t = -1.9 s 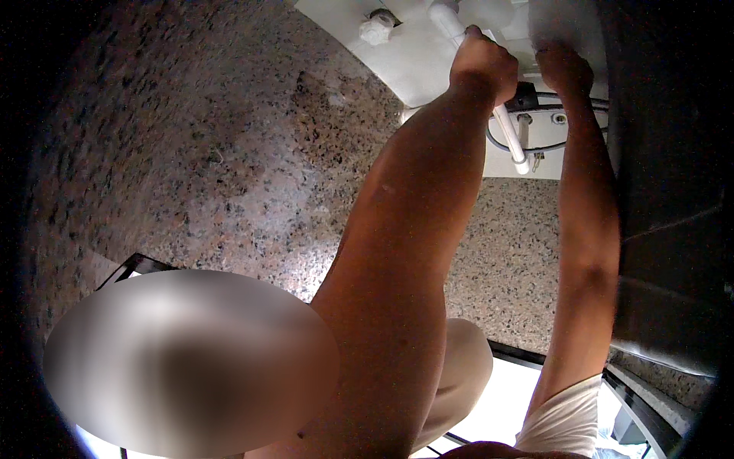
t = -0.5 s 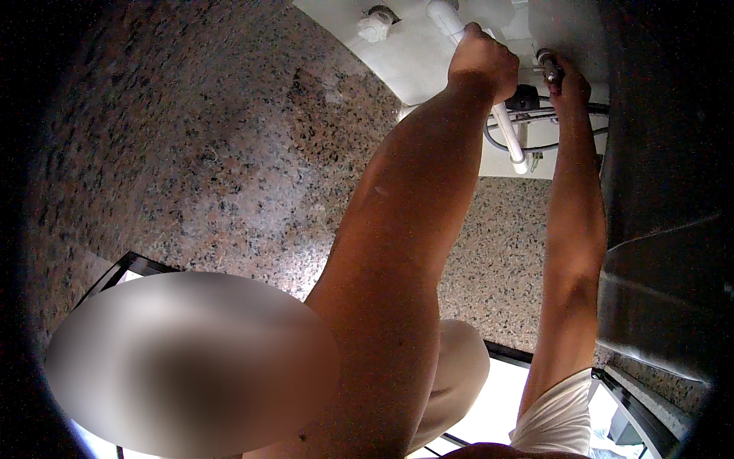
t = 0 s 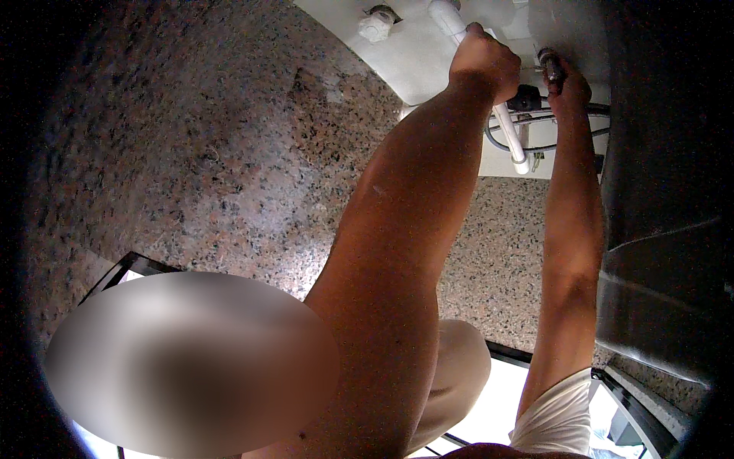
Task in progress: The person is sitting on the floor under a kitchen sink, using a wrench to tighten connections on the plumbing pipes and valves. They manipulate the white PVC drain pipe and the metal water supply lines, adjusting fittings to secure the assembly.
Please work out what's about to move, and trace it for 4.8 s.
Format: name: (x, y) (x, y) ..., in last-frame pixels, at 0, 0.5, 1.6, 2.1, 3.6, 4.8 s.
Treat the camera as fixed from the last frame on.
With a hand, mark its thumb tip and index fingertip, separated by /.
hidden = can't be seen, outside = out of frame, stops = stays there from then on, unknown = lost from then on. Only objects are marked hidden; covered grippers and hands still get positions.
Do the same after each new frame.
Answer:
chrome angle valve: (552, 68) (539, 57) hidden hidden (522, 49) (528, 48)
left hand: (495, 77)/(487, 75) (487, 71)/(479, 71) (482, 80)/(463, 43) (432, 74)/(459, 40) (464, 81)/(467, 68) (465, 86)/(473, 67)
right hand: (560, 59)/(550, 57) (551, 55)/(538, 61) (470, 268)/(459, 267) (504, 156)/(498, 141) (526, 48)/(531, 50) (533, 52)/(536, 56)

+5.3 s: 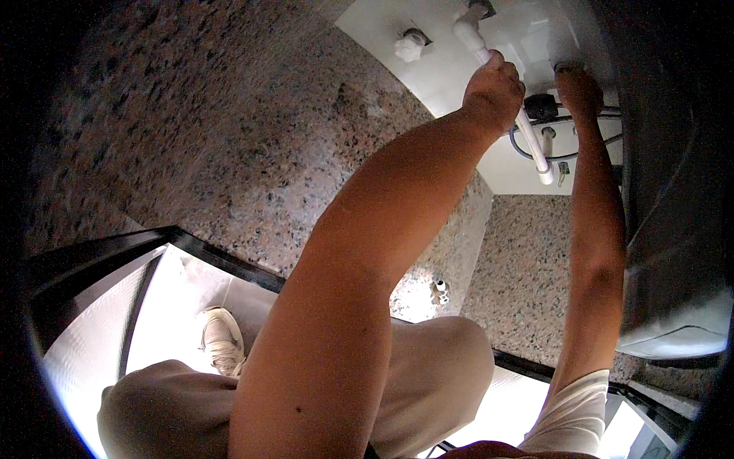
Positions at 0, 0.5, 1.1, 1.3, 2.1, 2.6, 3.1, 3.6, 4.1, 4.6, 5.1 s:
chrome angle valve: (562, 70) (559, 80) (565, 81) hidden hidden hidden (564, 79) (566, 78) (574, 82) stops
right hand: (565, 79)/(573, 82) (562, 79)/(565, 77) (563, 72)/(558, 74) (560, 70)/(567, 76) (559, 69)/(558, 65) (562, 72)/(566, 70) (573, 78)/(568, 71) (572, 76)/(568, 66) (574, 72)/(569, 68) (573, 70)/(571, 69) (534, 150)/(537, 144)

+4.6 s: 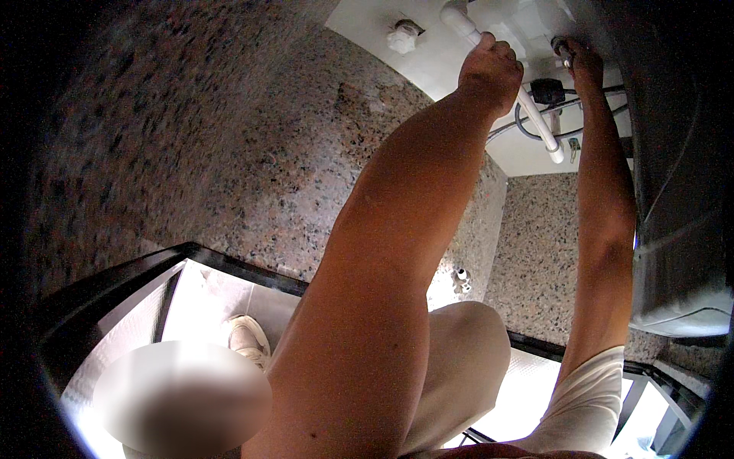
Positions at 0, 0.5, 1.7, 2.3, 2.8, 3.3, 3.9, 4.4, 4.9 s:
chrome angle valve: (462, 280) (462, 280) (464, 279) (560, 183) (583, 110) (585, 95) (586, 103) (601, 101) (592, 81)
left hand: (498, 86)/(500, 73) (491, 78)/(498, 61) (430, 32)/(467, 12) (559, 132)/(579, 132) (562, 98)/(568, 86) (574, 113)/(577, 103) (579, 101)/(574, 86) (584, 107)/(582, 91) (586, 115)/(590, 98)
right hand: (562, 41)/(560, 41) (534, 127)/(536, 120) (446, 280)/(452, 274) (557, 180)/(544, 174) (585, 115)/(571, 108) (586, 103)/(574, 94) (589, 111)/(578, 99) (606, 114)/(589, 104) (592, 94)/(581, 87)

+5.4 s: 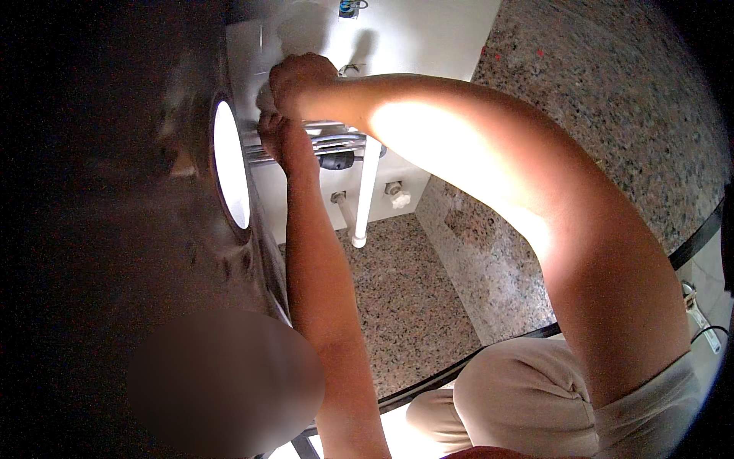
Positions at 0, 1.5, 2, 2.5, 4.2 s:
chrome angle valve: hidden hidden hidden (291, 74) (277, 40)
left hand: (296, 101)/(287, 101) (300, 105)/(293, 106) (305, 105)/(293, 105) (339, 138)/(317, 137) (361, 199)/(351, 195)
right hand: (283, 103)/(294, 90) (276, 103)/(282, 94) (285, 98)/(286, 89) (295, 84)/(305, 81) (284, 28)/(280, 16)

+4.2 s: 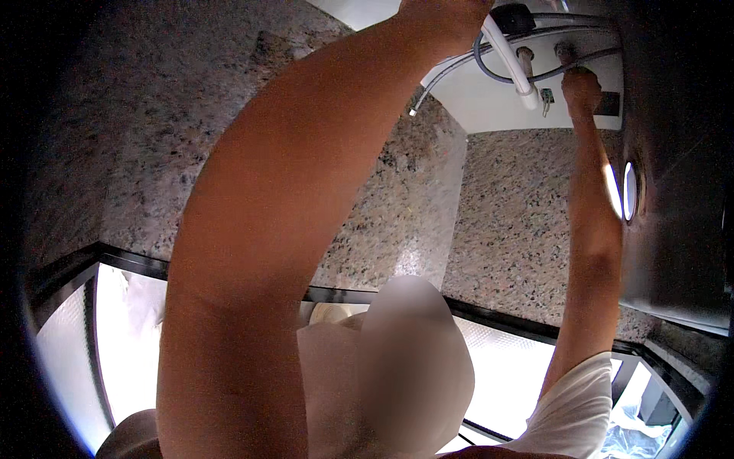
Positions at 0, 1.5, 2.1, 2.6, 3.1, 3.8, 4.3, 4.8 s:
left hand: (468, 14)/outside (475, 22)/outside (475, 18)/(479, 1) (474, 10)/outside (470, 18)/(470, 2) (465, 13)/(463, 2) (472, 15)/(473, 1) (484, 24)/(476, 3)
right hand: (567, 71)/(572, 80) (567, 58)/(575, 58) (559, 61)/(565, 53) (564, 57)/(579, 74) (569, 62)/(577, 68) (546, 56)/(550, 53) (558, 59)/(568, 59) (559, 52)/(564, 53)

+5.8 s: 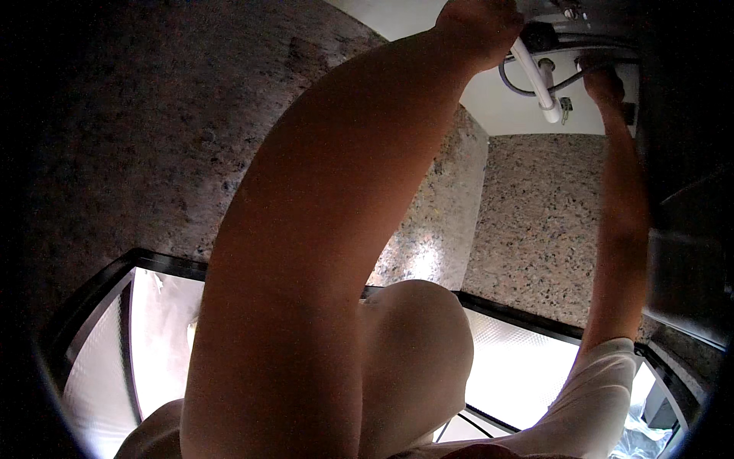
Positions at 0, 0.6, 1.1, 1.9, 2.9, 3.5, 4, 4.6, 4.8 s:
left hand: (509, 51)/(505, 19) (503, 44)/(497, 25) (507, 56)/(500, 28) (501, 34)/(497, 29) (506, 35)/(500, 26) (490, 37)/(480, 24) (493, 36)/(484, 27) (502, 37)/(493, 22) (492, 39)/(483, 27)
right hand: (578, 59)/(591, 59) (583, 70)/(588, 62) (578, 65)/(587, 77) (585, 66)/(592, 74) (591, 81)/(594, 84) (577, 65)/(582, 60) (580, 75)/(579, 83) (579, 74)/(586, 87) (581, 66)/(578, 71)

